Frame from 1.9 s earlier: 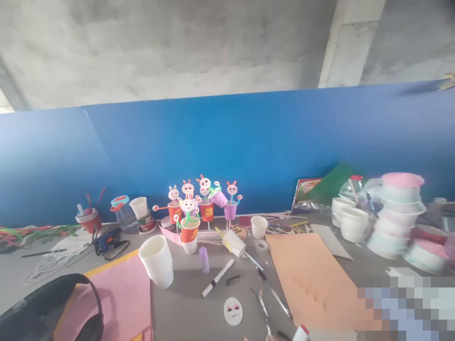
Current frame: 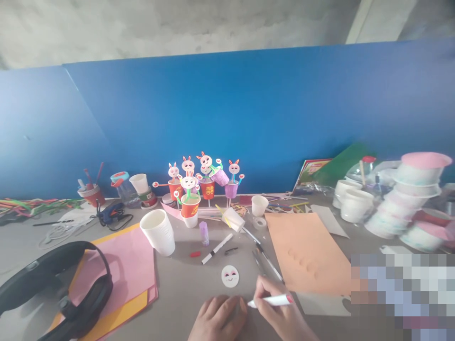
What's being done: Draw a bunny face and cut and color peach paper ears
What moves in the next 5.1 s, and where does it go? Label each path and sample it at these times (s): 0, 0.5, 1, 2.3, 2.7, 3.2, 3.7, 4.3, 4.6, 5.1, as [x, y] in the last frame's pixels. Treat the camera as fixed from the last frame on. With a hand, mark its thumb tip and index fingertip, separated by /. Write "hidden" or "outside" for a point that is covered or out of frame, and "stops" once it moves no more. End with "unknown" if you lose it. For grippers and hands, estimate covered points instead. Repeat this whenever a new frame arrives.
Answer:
right hand: [257, 296]/[263, 307] [254, 299]/[261, 307] [254, 298]/[263, 308] [253, 299]/[260, 309] [252, 298]/[259, 309] [252, 300]/[258, 310] [255, 303]/[260, 312] [256, 306]/[264, 311] [256, 304]/[265, 311] [253, 299]/[260, 309]

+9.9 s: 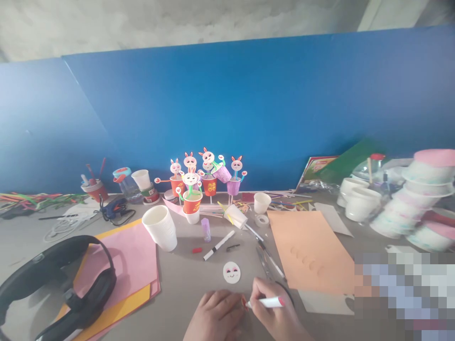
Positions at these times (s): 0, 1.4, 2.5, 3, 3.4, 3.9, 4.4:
white marker with red end: [265, 302] [268, 303] [279, 295] [275, 289] [260, 272] [280, 258] [269, 262]
red marker cap: [197, 250] [197, 250] [197, 250] [197, 250] [197, 250] [204, 253] [212, 256]
right hand: [257, 299]/[264, 308] [258, 299]/[265, 307] [262, 283]/[260, 289] [271, 282]/[257, 271] [260, 268]/[248, 263] [267, 251]/[269, 263] [265, 253]/[262, 266]

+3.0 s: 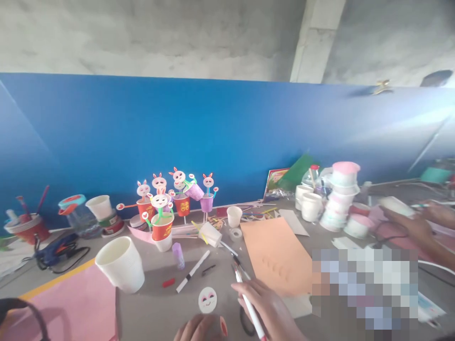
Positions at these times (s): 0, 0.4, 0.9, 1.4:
white marker with red end: [250, 306] [236, 291] [251, 271] [241, 278]
red marker cap: [168, 282] [168, 282] [176, 284] [185, 285]
right hand: [246, 299]/[232, 291] [236, 286]/[224, 283] [239, 267]/[242, 278] [236, 269]/[236, 284]

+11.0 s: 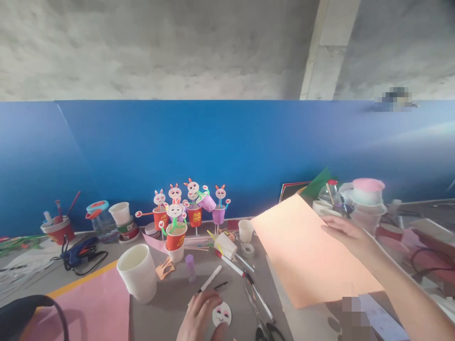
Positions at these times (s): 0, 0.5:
peach paper sheet: [313, 251] [281, 242]
right hand: [318, 226]/[315, 223] [293, 218]/[283, 218]

